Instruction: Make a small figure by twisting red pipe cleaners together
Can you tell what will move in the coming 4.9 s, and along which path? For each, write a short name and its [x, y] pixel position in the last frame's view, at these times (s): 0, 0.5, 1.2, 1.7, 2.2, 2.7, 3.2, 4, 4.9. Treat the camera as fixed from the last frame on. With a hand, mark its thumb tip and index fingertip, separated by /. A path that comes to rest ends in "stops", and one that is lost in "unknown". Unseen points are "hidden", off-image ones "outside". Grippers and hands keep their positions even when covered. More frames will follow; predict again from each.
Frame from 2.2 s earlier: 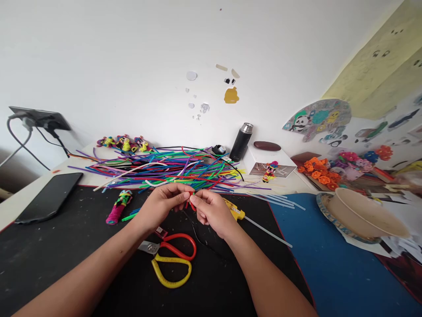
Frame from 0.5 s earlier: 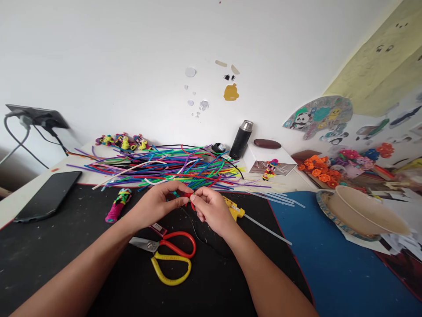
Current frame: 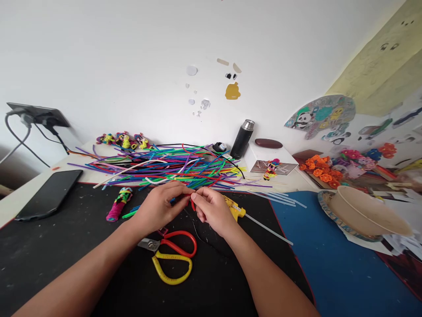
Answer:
red pipe cleaner piece: [193, 199] [191, 197] [189, 191] [189, 191] [188, 191] [188, 191] [190, 191] [188, 195] [163, 174]
scissors with red and yellow handles: [167, 250] [167, 250] [167, 250] [167, 250] [167, 250] [167, 250] [167, 250] [167, 250] [160, 255]
left hand: [191, 197]/[196, 197] [190, 194]/[194, 194] [193, 191]/[191, 191] [191, 191]/[191, 191] [190, 192]/[191, 192] [189, 192]/[190, 193] [190, 191]/[191, 193] [191, 190]/[187, 196] [163, 170]/[167, 172]
right hand: [190, 193]/[195, 201] [188, 197]/[192, 202] [190, 194]/[193, 200] [191, 194]/[194, 200] [190, 194]/[192, 199] [191, 193]/[193, 200] [191, 192]/[194, 199] [191, 194]/[194, 200] [174, 249]/[176, 235]

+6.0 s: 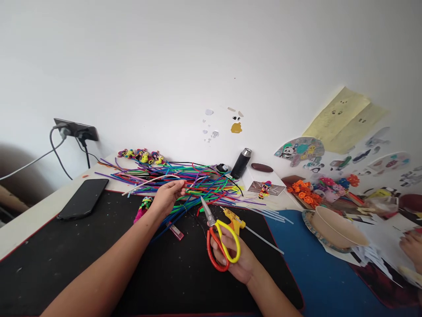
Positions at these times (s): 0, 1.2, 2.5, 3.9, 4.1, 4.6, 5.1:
red pipe cleaner piece: [185, 184] [182, 181] [196, 190] [198, 190] [199, 190] [202, 193] [207, 201]
scissors with red and yellow handles: [218, 234] [200, 212] [202, 215] [202, 218] [202, 218] [202, 227] [202, 227]
left hand: [185, 181]/[185, 183] [183, 179]/[179, 181] [199, 192]/[194, 193] [200, 190]/[195, 188] [201, 191]/[195, 190] [203, 193]/[199, 193] [210, 201]/[206, 202]
right hand: [221, 237]/[213, 234] [200, 204]/[193, 212] [191, 210]/[193, 211] [202, 220]/[200, 215] [201, 221]/[202, 222] [203, 208]/[199, 207] [207, 201]/[206, 203]

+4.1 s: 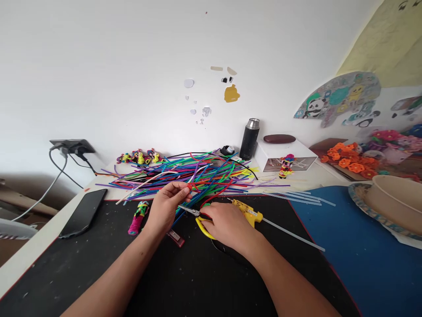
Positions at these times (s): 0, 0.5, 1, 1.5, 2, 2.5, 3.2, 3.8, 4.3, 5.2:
red pipe cleaner piece: [190, 187] [194, 190] [202, 199] [200, 203] [201, 197] stops
scissors with red and yellow handles: [203, 218] [203, 230] stops
left hand: [191, 188]/[188, 187] [194, 190]/[192, 190] [204, 200]/[201, 200] [201, 202]/[199, 200] [203, 201]/[202, 194] [203, 203]/[203, 199] [202, 203]/[204, 200] [202, 200]/[199, 198] [201, 201]/[201, 201] [202, 199]/[199, 196]
right hand: [202, 221]/[205, 221] [199, 208]/[197, 206] [203, 199]/[203, 201] [201, 202]/[204, 205] [204, 195]/[207, 199] [202, 197]/[206, 201] [201, 199]/[206, 201] [202, 196]/[206, 199] stops

